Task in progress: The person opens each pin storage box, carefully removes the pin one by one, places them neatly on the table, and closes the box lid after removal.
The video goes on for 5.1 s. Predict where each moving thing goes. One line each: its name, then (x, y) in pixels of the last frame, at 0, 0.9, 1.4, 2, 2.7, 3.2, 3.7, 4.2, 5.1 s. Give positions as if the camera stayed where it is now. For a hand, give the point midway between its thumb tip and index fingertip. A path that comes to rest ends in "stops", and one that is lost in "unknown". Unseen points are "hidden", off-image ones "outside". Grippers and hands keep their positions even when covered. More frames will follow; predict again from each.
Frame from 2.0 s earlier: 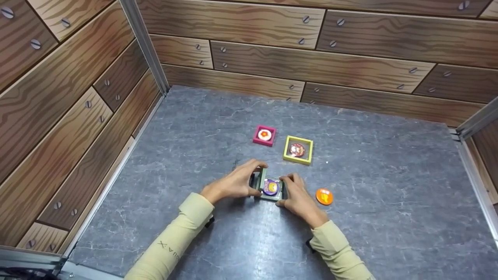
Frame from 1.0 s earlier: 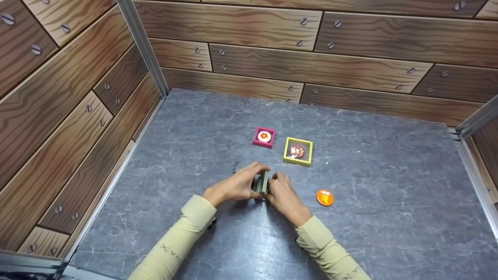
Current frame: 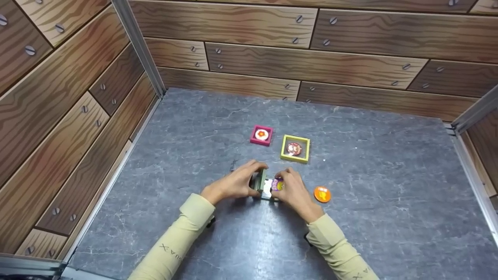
purple round pin: (277, 185) (295, 190) (295, 190) (295, 189) hidden hidden hidden hidden hidden
left hand: (271, 184) (271, 184) (272, 184) (277, 186) (278, 187) (280, 189) (280, 192) (281, 193) (285, 188)
right hand: (280, 189) (299, 195) (299, 194) (297, 192) (286, 183) stops

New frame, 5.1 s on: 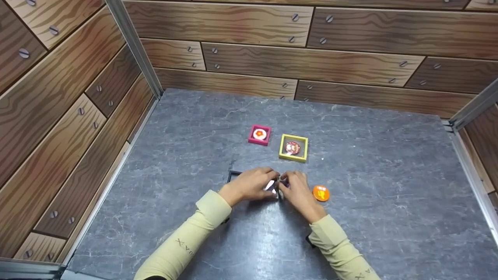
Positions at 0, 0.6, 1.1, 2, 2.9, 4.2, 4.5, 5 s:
pink square pin box: (260, 135) (260, 135) (260, 135) (266, 133) (268, 132) (266, 149) (265, 149) (262, 151)
white pin with red flower: (260, 135) (260, 135) (260, 135) hidden hidden (264, 149) (263, 150) (259, 152)
left hand: (284, 188) (272, 161) (266, 149) (272, 138) (273, 135) (271, 151) stops
right hand: (286, 185) (288, 180) (288, 174) (279, 164) (276, 160) stops

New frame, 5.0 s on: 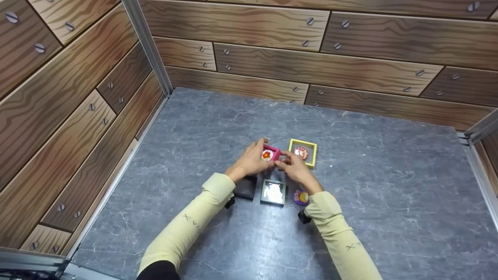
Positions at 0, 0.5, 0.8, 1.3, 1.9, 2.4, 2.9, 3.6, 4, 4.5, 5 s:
pink square pin box: (269, 155) (266, 163) (266, 164) (268, 165) (273, 175) (277, 178) (279, 181) (279, 186) (274, 189) (269, 194) (259, 198)
white pin with red flower: (267, 156) (263, 161) (264, 163) (266, 165) (271, 176) (275, 179) (277, 182) (276, 186) (271, 189) (267, 193) (256, 197)
left hand: (278, 155) (278, 163) (279, 166) (278, 169) (284, 179) (289, 180) (291, 185) (289, 188) (284, 191) (279, 196) (268, 200)
right hand: (284, 161) (281, 165) (279, 166) (283, 165) (284, 170) (288, 174) (290, 178) (290, 182) (284, 184) (280, 190) (274, 197)

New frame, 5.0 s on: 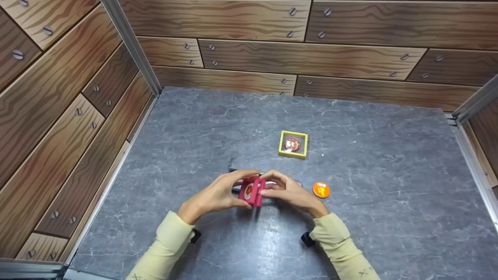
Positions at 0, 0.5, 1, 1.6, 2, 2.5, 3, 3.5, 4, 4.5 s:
pink square pin box: (252, 191) (242, 194) (237, 199) (231, 204) (228, 204) (229, 205) (229, 206) (228, 205) (223, 204) (224, 204)
white pin with red flower: (249, 191) (239, 193) (237, 199) (233, 205) (230, 205) (231, 206) (231, 206) (231, 206) (226, 207) (226, 208)
left hand: (261, 192) (251, 194) (244, 197) (230, 200) (227, 202) (228, 203) stops
right hand: (267, 189) (258, 196) (252, 204) (250, 211) (248, 211) (249, 212) (248, 211) (241, 209) (236, 207) (234, 211)

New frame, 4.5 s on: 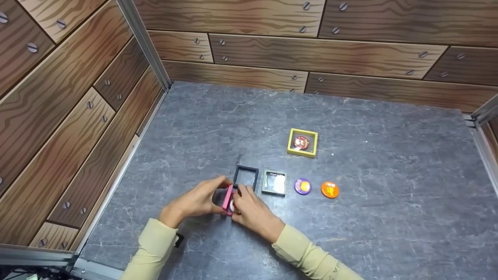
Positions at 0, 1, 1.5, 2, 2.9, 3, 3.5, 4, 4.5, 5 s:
white pin with red flower: (233, 205) (244, 204) (260, 208) (278, 211) (295, 214) (296, 214) stops
right hand: (240, 208) (248, 207) (265, 212) (283, 213) (299, 217) (300, 217) (303, 215) (301, 213) (283, 209) (264, 204)

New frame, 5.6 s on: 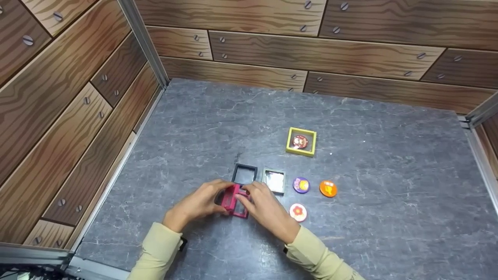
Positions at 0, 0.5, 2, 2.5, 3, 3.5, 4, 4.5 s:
left hand: (240, 200) (244, 202) (246, 201) (263, 187) (284, 169) (297, 160) (309, 150) (314, 147)
right hand: (246, 196) (249, 202) (255, 213) (270, 205) (288, 195) (304, 177) (320, 161) (322, 158)

